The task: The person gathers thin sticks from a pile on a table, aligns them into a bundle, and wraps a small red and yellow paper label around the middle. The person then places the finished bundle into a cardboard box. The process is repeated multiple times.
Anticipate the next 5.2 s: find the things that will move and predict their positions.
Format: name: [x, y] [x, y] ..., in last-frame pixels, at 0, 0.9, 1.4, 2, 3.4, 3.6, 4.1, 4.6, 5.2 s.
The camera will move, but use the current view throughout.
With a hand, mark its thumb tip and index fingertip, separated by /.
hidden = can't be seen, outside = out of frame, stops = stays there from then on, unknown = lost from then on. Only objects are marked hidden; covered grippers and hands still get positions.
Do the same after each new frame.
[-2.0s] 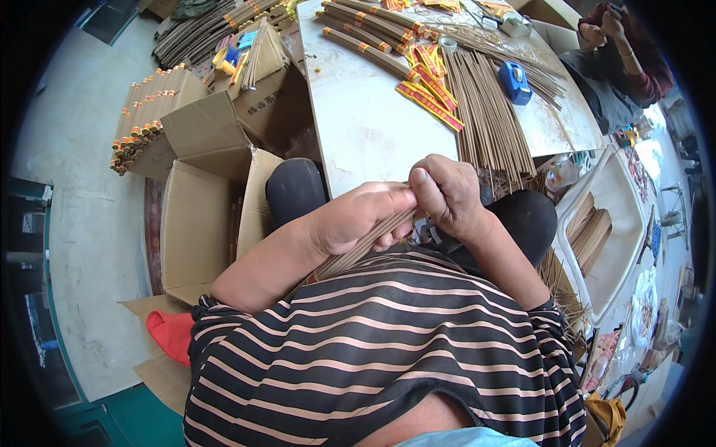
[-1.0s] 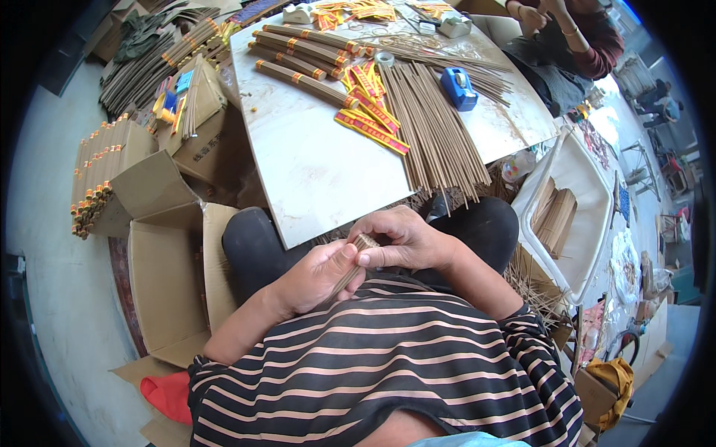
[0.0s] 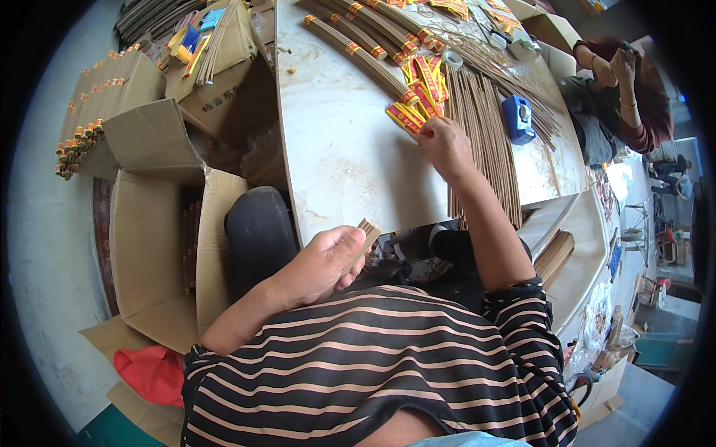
bundle of thin brown sticks: [358, 244] [365, 251] [366, 252] [365, 253] [367, 265] [365, 280] [364, 289] [365, 293] [368, 297]
red and yellow paper label: [407, 121] [428, 158] [427, 155] [462, 127] [445, 255] [402, 294] [404, 302] [407, 304] [411, 309]
left hand: [362, 229]/[368, 255] [368, 239]/[374, 263] [370, 238]/[375, 263] [370, 241]/[375, 265] [371, 258]/[376, 275] [373, 267]/[383, 277] [374, 274]/[388, 273] [372, 276]/[388, 274] [372, 273]/[387, 290]
right hand: [419, 136]/[426, 134] [448, 182]/[451, 173] [444, 181]/[446, 176] [484, 145]/[488, 146] [435, 236]/[433, 234] [394, 282]/[399, 283] [382, 281]/[396, 280] [379, 278]/[400, 280] [384, 290]/[405, 285]

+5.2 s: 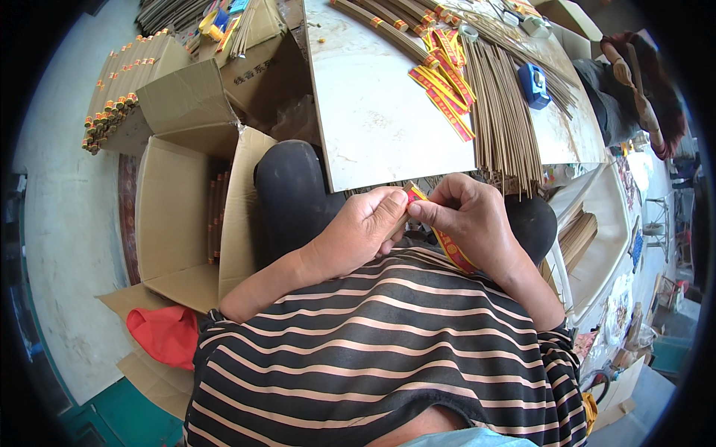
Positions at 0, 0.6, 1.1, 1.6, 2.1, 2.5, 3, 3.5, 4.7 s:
bundle of thin brown sticks: [397, 221] [399, 221] [399, 222] [394, 222] [397, 222] [397, 208] [410, 213] [418, 228] [406, 242]
red and yellow paper label: [441, 235] [443, 235] [445, 236] [435, 219] [439, 221] [410, 190] [420, 193] [429, 200] [438, 225]
left hand: [402, 192]/[416, 218] [410, 199]/[421, 215] [405, 196]/[414, 224] [397, 189]/[410, 216] [400, 189]/[411, 215] [402, 186]/[411, 199] [415, 200]/[402, 162] [429, 206]/[400, 165] [410, 200]/[422, 184]
right hand: [413, 211]/[433, 213] [412, 211]/[431, 219] [413, 215]/[433, 218] [413, 206]/[423, 209] [417, 207]/[425, 211] [414, 196]/[431, 181] [422, 206]/[417, 206] [432, 222]/[420, 214] [444, 232]/[428, 217]

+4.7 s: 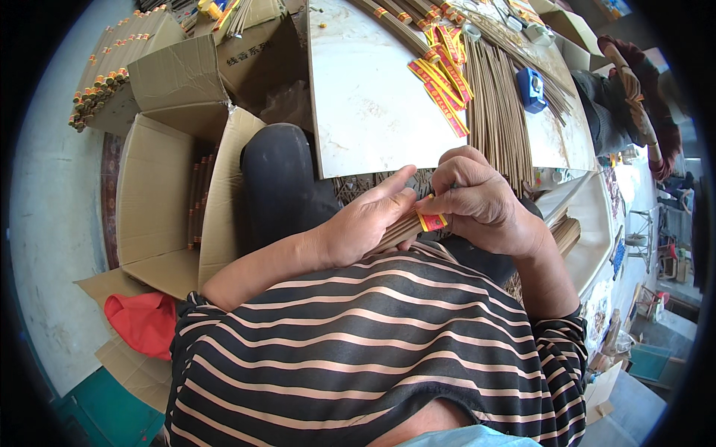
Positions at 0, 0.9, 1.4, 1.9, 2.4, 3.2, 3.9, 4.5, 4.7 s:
bundle of thin brown sticks: [397, 234] [388, 214] [389, 216] [384, 229] [395, 232] [408, 186] [408, 202] [402, 209] [399, 208]
red and yellow paper label: [432, 217] [407, 188] [408, 189] [416, 201] [422, 202] [424, 176] [429, 188] [424, 193] [422, 192]
blue tape dispenser: [530, 89] [530, 89] [530, 89] [530, 89] [530, 89] [525, 91] [535, 132] [538, 137] [536, 138]
left hand: [405, 190]/[416, 175] [403, 189]/[398, 171] [403, 182]/[406, 191] [404, 173]/[422, 203] [420, 198]/[419, 211] [427, 163]/[422, 183] [432, 172]/[424, 190] [427, 177]/[423, 193] [424, 179]/[423, 193]
right hand: [439, 224]/[424, 208] [412, 203]/[418, 203] [416, 200]/[416, 204] [418, 213]/[416, 187] [420, 222]/[428, 196] [531, 91]/[532, 100] [541, 141]/[539, 142] stops

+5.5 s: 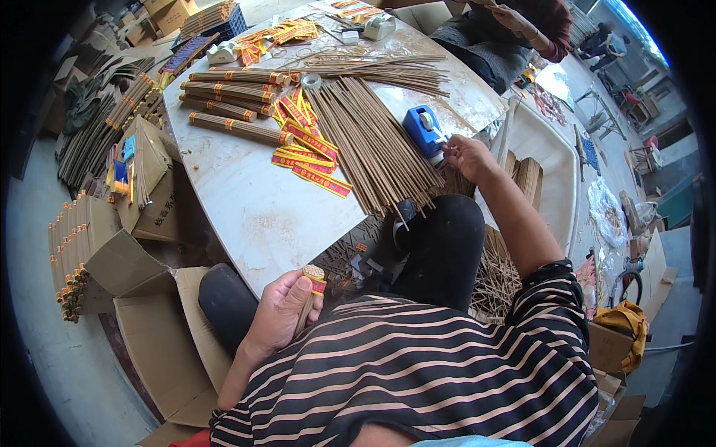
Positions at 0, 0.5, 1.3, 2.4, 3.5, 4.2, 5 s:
bundle of thin brown sticks: [304, 310] [305, 308] [303, 313] [299, 313] [290, 302] [292, 300] [294, 297]
red and yellow paper label: [315, 284] [317, 282] [312, 285] [309, 284] [293, 284] stops
left hand: [304, 275]/[319, 280] [304, 274]/[321, 280] [301, 279]/[319, 283] [298, 276]/[314, 283] [308, 295]/[312, 285] stops
right hand: [445, 140]/[449, 142] [444, 142]/[445, 145] [443, 139]/[444, 142] [455, 144]/[450, 146] [308, 295]/[315, 291] [310, 308]/[318, 302] [304, 295]/[317, 289]

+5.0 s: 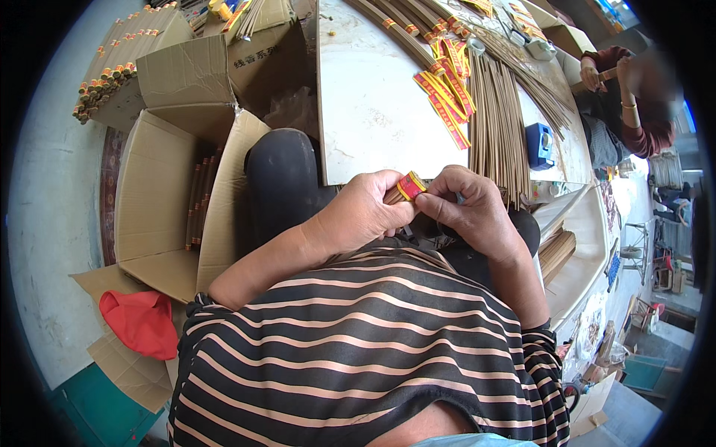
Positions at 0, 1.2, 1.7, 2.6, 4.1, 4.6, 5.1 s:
bundle of thin brown sticks: [392, 199] [370, 239] [381, 233] [380, 223] [396, 263] [289, 152] [368, 65]
red and yellow paper label: [411, 187] [409, 196] [413, 206] [410, 196] [416, 238] hidden outside
left hand: [417, 207]/[416, 200] [413, 196]/[414, 170] [419, 189]/[424, 168] [412, 170]/[436, 164] [436, 241]/[428, 184] outside [397, 68]/[383, 71]
right hand: [419, 201]/[427, 204] [412, 214]/[428, 206] [417, 221]/[417, 200] [421, 204]/[409, 184] [419, 224]/[406, 196] [463, 193]/[451, 188] [455, 182]/[447, 182]

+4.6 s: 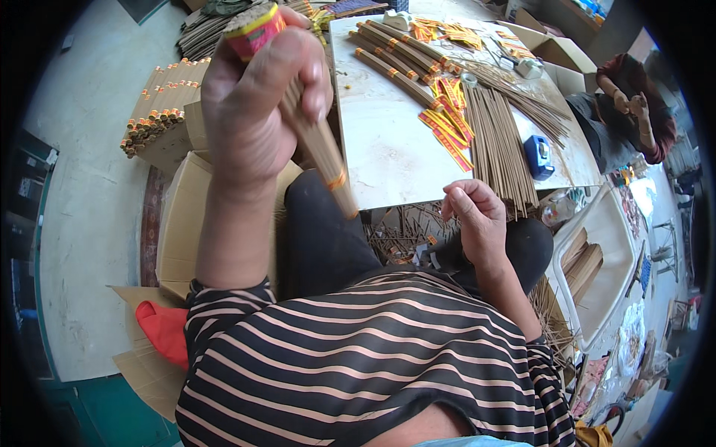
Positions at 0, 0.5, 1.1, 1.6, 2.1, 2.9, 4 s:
bundle of thin brown sticks: [311, 129] [371, 106] [219, 204] [257, 239] hidden hidden hidden
red and yellow paper label: [256, 36] [358, 37] [233, 265] hidden hidden hidden hidden
handful of loose brown sticks: hidden hidden hidden hidden hidden [507, 160] [517, 145]
left hand: [289, 46]/[306, 30] [392, 105]/[383, 109] [224, 185]/[221, 187] [263, 231]/[262, 228] [267, 246]/[269, 245] [267, 122]/[270, 116] [409, 133]/[414, 133]
right hand: [455, 192]/[446, 191] [454, 191]/[448, 192] [436, 185]/[434, 189] [414, 186]/[415, 189] [404, 178]/[405, 181] [498, 173]/[518, 172] [520, 163]/[528, 156]

